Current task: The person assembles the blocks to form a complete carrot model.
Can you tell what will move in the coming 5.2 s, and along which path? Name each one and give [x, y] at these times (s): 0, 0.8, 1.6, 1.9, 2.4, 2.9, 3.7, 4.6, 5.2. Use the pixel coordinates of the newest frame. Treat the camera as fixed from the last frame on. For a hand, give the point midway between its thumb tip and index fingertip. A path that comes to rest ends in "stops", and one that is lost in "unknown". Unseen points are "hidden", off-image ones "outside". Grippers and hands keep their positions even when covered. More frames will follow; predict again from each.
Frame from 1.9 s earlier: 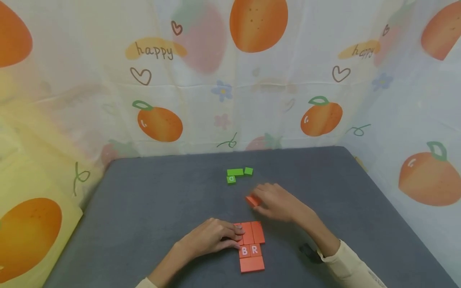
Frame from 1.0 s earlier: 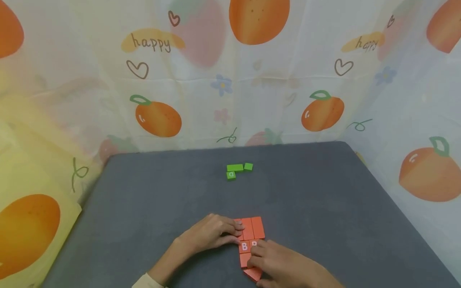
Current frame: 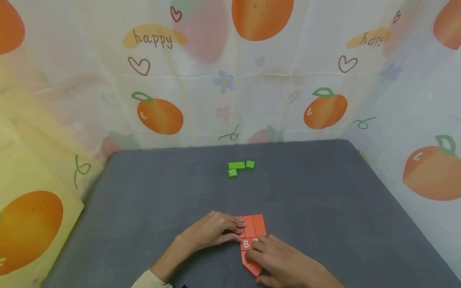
green rectangular block: [236, 165] [236, 165] [236, 165] [236, 165] [239, 169] [247, 172] [247, 209] stops
right hand: [247, 271] [244, 235] [241, 167] [238, 166] [236, 171] [245, 173] [243, 207] [239, 207] [240, 203]

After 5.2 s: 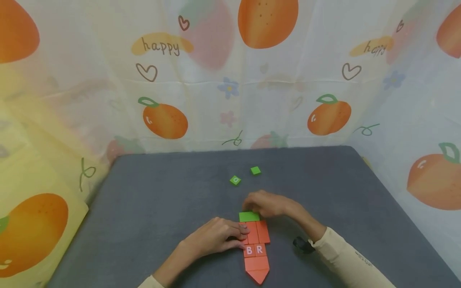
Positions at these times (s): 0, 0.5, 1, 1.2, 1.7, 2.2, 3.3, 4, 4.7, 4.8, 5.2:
plain green square block: [256, 170] [256, 171] [265, 177] [269, 181] [263, 198] [262, 207] stops
left hand: [244, 242] [244, 242] [243, 242] [244, 242] [243, 242] [244, 242] [243, 242] [242, 243] [243, 242] [244, 243] [239, 208]
right hand: [244, 209] [251, 172] [261, 179] [265, 180] [260, 198] [257, 208] [253, 208] [266, 239] stops

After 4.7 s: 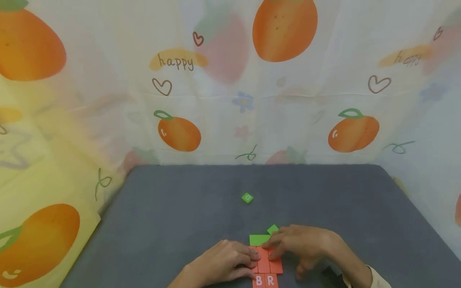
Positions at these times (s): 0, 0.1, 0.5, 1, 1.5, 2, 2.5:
green square block with white letter: [247, 198] [247, 198] [247, 198] [244, 205] [244, 228] [247, 231] [247, 231]
left hand: [253, 270] [253, 272] [250, 230] [240, 204] [241, 228] [245, 230] [245, 231]

